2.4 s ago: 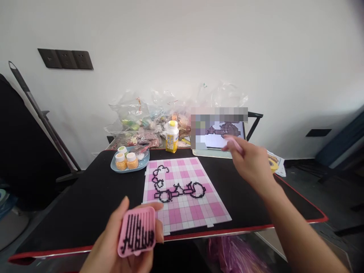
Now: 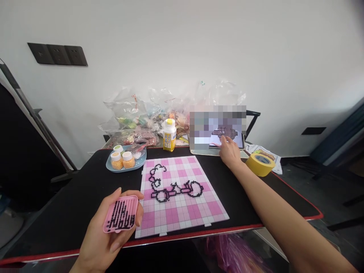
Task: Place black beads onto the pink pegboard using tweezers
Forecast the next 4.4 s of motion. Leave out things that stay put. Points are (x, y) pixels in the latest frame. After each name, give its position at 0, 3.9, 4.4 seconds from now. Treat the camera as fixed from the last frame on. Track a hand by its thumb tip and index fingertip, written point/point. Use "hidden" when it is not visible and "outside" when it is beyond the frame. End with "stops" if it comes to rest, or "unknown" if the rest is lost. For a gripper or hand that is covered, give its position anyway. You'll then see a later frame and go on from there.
pink bead tray with black beads: (121, 214) hidden (115, 203)
pink tweezers: hidden (184, 188) (195, 144)
right hand: (223, 148)/(221, 137) (186, 185)/(195, 200) (195, 138)/(197, 149)

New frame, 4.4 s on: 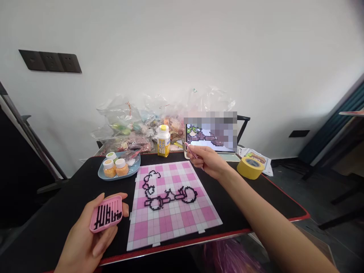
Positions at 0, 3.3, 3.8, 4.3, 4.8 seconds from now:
pink bead tray with black beads: (106, 214) hidden (143, 223) (150, 223) (147, 227)
pink tweezers: (188, 150) (203, 141) (166, 184) (172, 194) (172, 195)
right hand: (188, 145)/(190, 155) (196, 141)/(196, 148) (166, 183)/(170, 187) (166, 201)/(171, 200) (169, 205)/(172, 201)

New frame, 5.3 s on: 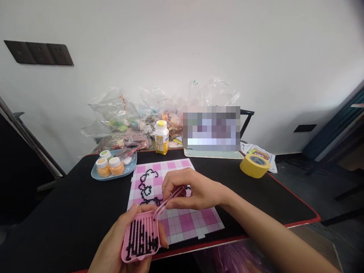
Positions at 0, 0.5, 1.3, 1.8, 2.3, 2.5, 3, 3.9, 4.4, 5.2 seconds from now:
pink bead tray with black beads: (140, 237) (139, 239) (109, 221) (106, 224) (105, 223) (105, 227) (102, 227) (102, 229) stops
pink tweezers: (169, 200) (170, 199) (167, 182) (186, 145) (206, 140) (205, 165) (192, 174) (193, 173) (195, 182) (196, 185)
left hand: (142, 204)/(159, 211) (142, 207)/(157, 211) (116, 196)/(127, 198) (110, 199)/(121, 206) (114, 201)/(123, 205) (111, 199)/(124, 202) (107, 200)/(119, 205) (107, 201)/(118, 207) (110, 199)/(121, 208) (108, 203)/(116, 205)
right hand: (164, 211)/(168, 207) (165, 211)/(169, 206) (166, 183)/(169, 184) (186, 146)/(188, 152) (202, 141)/(206, 148) (200, 163)/(205, 171) (191, 176)/(201, 176) (188, 173)/(200, 176) (194, 183)/(201, 180) (194, 188)/(200, 182)

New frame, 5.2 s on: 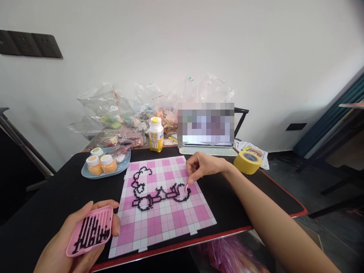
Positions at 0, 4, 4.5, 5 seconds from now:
pink bead tray with black beads: (90, 231) hidden (94, 222) (93, 224)
pink tweezers: (189, 183) (190, 166) (193, 170) (205, 178)
right hand: (188, 186)/(193, 179) (190, 165)/(195, 172) (192, 169)/(195, 173) (203, 176)/(208, 183)

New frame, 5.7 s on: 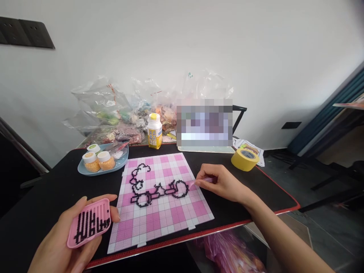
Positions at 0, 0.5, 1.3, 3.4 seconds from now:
pink tweezers: (201, 180) (201, 179) (191, 165) (191, 169)
right hand: (194, 181)/(199, 186) (193, 180)/(197, 185) (186, 166)/(191, 169) (184, 172)/(188, 174)

